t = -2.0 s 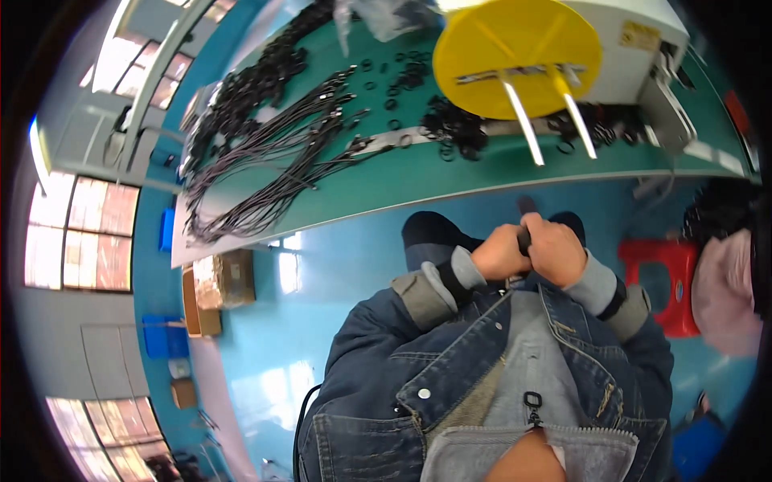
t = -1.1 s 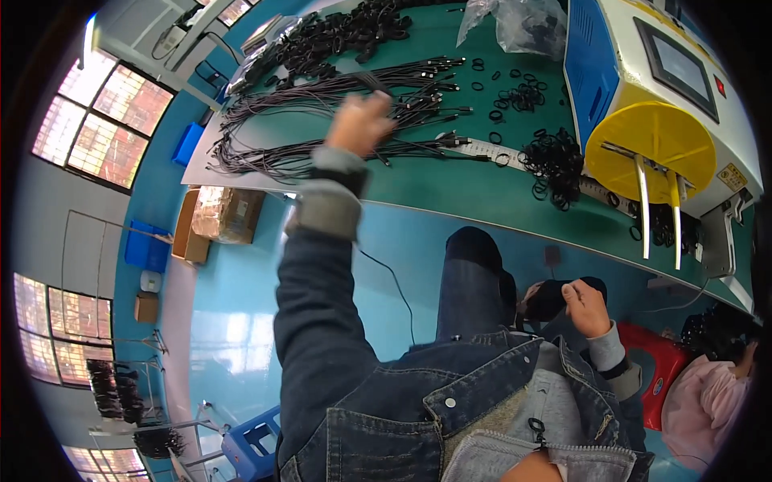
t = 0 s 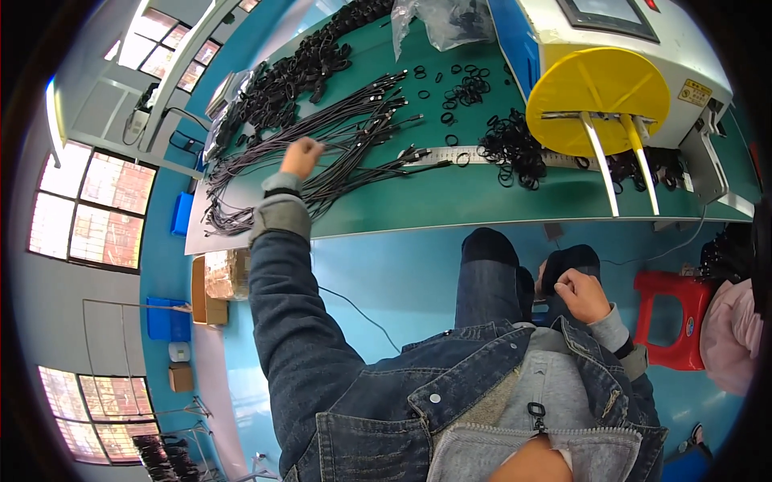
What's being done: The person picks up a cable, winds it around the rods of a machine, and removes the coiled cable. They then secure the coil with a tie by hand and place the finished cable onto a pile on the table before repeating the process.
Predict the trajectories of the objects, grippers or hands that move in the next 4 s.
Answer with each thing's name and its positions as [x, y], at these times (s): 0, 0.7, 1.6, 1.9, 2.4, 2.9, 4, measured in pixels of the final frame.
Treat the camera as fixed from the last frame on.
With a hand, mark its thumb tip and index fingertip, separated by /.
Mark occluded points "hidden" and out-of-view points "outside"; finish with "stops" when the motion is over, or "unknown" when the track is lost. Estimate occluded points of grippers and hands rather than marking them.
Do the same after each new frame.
black cable: [328, 149] [308, 125] [605, 209] [586, 141] [585, 131] [592, 139] [624, 164]
left hand: [317, 148]/[314, 153] [308, 117]/[308, 111] [593, 210]/[593, 208] [574, 149]/[572, 143] [571, 139]/[570, 132] [568, 155]/[566, 136] [618, 184]/[626, 161]
right hand: [558, 287]/[563, 287] [570, 293]/[574, 292] [655, 235]/[672, 218] [628, 159]/[637, 151] [638, 175]/[642, 174] [625, 237]/[625, 237] [625, 187]/[634, 180]

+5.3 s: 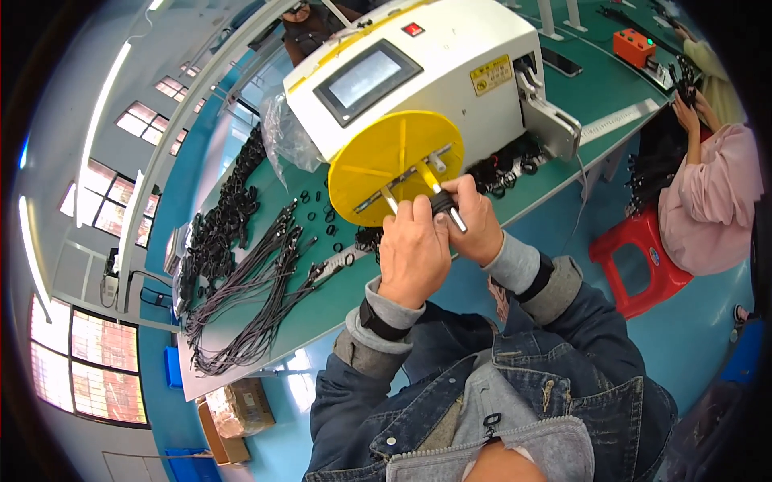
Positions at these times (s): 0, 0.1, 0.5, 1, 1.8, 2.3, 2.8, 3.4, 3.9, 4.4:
black cable: [442, 202] [442, 202] [461, 239] [454, 284] [460, 299] [428, 287] [437, 287] [459, 299] [451, 307] [217, 285]
black elastic band: hidden hidden hidden hidden hidden [441, 261] [464, 316] hidden hidden hidden
left hand: [441, 218]/[428, 212] [439, 215]/[427, 210] [461, 256]/[450, 251] [459, 279]/[473, 266] [478, 309]/[474, 305] [437, 282]/[441, 281] [457, 290]/[453, 293] [476, 307]/[459, 279] [468, 311]/[457, 302] [262, 289]/[253, 291]
right hand: [437, 209]/[448, 186] [437, 207]/[447, 187] [460, 247]/[469, 230] [462, 263]/[468, 250] [466, 304]/[463, 286] [449, 260]/[453, 267] [472, 321]/[467, 326] [459, 314]/[456, 296] [432, 316]/[438, 300] [451, 311]/[455, 307]

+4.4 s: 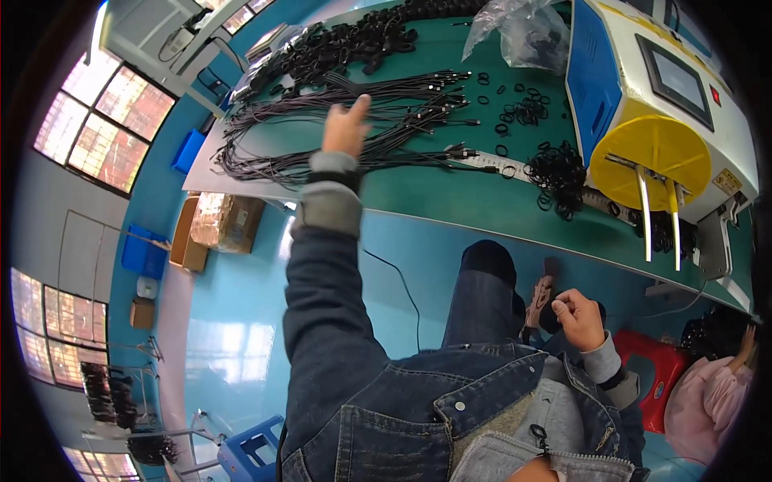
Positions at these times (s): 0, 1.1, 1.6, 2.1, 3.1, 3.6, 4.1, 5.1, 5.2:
black cable: hidden [523, 227] [650, 211] [639, 183] [650, 204] [667, 220] [654, 221] [652, 266] [645, 282]
left hand: [391, 124]/[376, 119] [499, 211]/[514, 205] [642, 213]/[642, 204] [630, 185]/[627, 179] [617, 220]/[621, 203] [663, 232]/[673, 222] [643, 223]/[656, 177] [649, 273]/[643, 258] [642, 291]/[641, 269]
right hand: [560, 301]/[562, 300] [612, 299]/[637, 276] [669, 251]/[683, 242] [654, 214]/[659, 218] [633, 290]/[633, 293] [658, 247]/[662, 249] [646, 231]/[683, 202] [646, 262]/[658, 255] [641, 276]/[654, 268]

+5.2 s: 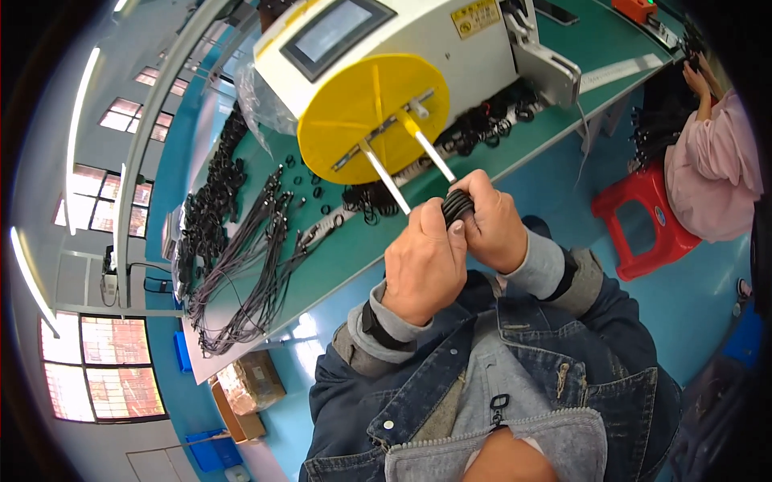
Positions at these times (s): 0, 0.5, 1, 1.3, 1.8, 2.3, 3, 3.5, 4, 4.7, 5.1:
black cable: [457, 207] [431, 237] [442, 262] [453, 263] [459, 264] [459, 262] [450, 239] [443, 222] [419, 174] [420, 183] [410, 182]
black elastic band: hidden hidden hidden hidden hidden hidden hidden hidden hidden [454, 173] [476, 153]
left hand: [454, 221]/[437, 207] [434, 245]/[436, 237] [463, 263]/[463, 264] [470, 287]/[465, 282] [484, 281]/[479, 276] [483, 276]/[476, 267] unknown
right hand: [454, 205]/[457, 186] [441, 221]/[440, 207] [451, 252]/[452, 238] [454, 264]/[448, 252] [459, 261]/[455, 246] [496, 144]/[498, 139] [497, 133]/[498, 130] [488, 142]/[486, 139] [471, 152]/[471, 149] [446, 173]/[445, 172] [473, 146]/[468, 148]

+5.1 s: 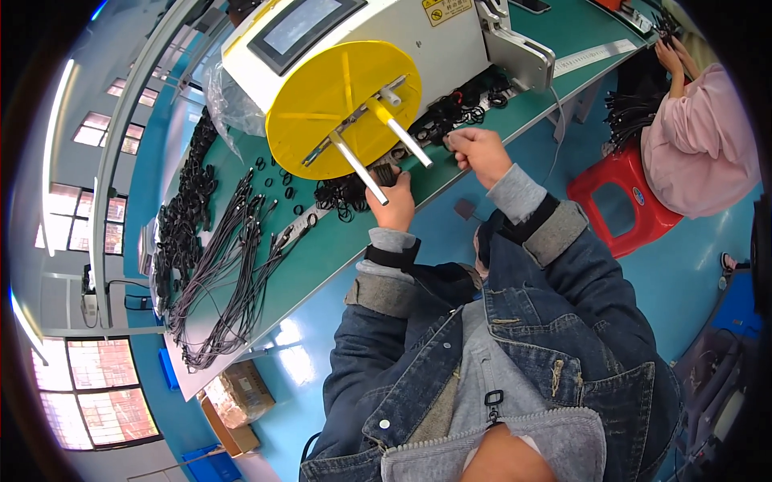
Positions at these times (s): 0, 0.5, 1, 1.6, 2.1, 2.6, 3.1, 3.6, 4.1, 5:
black cable: [384, 177] [368, 188] [398, 224] [429, 234] [411, 243] [440, 237] [445, 238] [444, 244] [432, 248] [413, 256]
black elastic band: [450, 143] [436, 167] [431, 223] [411, 216] hidden hidden hidden hidden hidden hidden
left hand: [406, 171]/[396, 171] [396, 187]/[387, 183] [420, 220]/[418, 222] [447, 241]/[434, 228] [445, 251]/[431, 224] [449, 252]/[449, 231] [439, 239]/[451, 232] [461, 251]/[448, 235] [452, 253]/[448, 251] [427, 257]/[421, 249]
right hand: [447, 136]/[441, 138] [438, 159]/[435, 164] [434, 215]/[426, 222] [436, 237]/[419, 215] [447, 224]/[441, 230] [428, 229]/[433, 220] [447, 216]/[443, 212] [429, 227]/[443, 226] [420, 242]/[440, 236] [392, 263]/[402, 250]

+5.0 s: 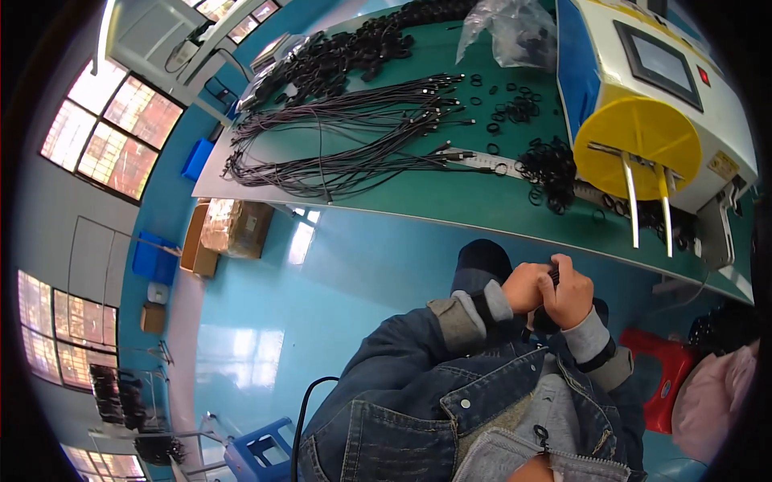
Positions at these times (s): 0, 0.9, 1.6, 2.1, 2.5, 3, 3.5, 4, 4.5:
black cable: hidden [404, 166] [531, 246] [631, 188] [629, 162] [639, 180] [638, 189] [654, 205] [638, 196]
left hand: [557, 289]/[555, 278] [395, 143]/[400, 151] [580, 361]/[586, 349] [621, 190]/[619, 179] [626, 169]/[621, 163] [611, 186]/[614, 171] [603, 206]/[609, 187] [649, 217]/[657, 200] [626, 201]/[637, 158]
right hand: [544, 270]/[555, 268] [543, 256]/[546, 232] [643, 311]/[650, 282] [657, 211]/[660, 212] [647, 184]/[654, 197] [636, 267]/[637, 272] [625, 274]/[626, 277] [639, 229]/[643, 234] [631, 212]/[669, 179]

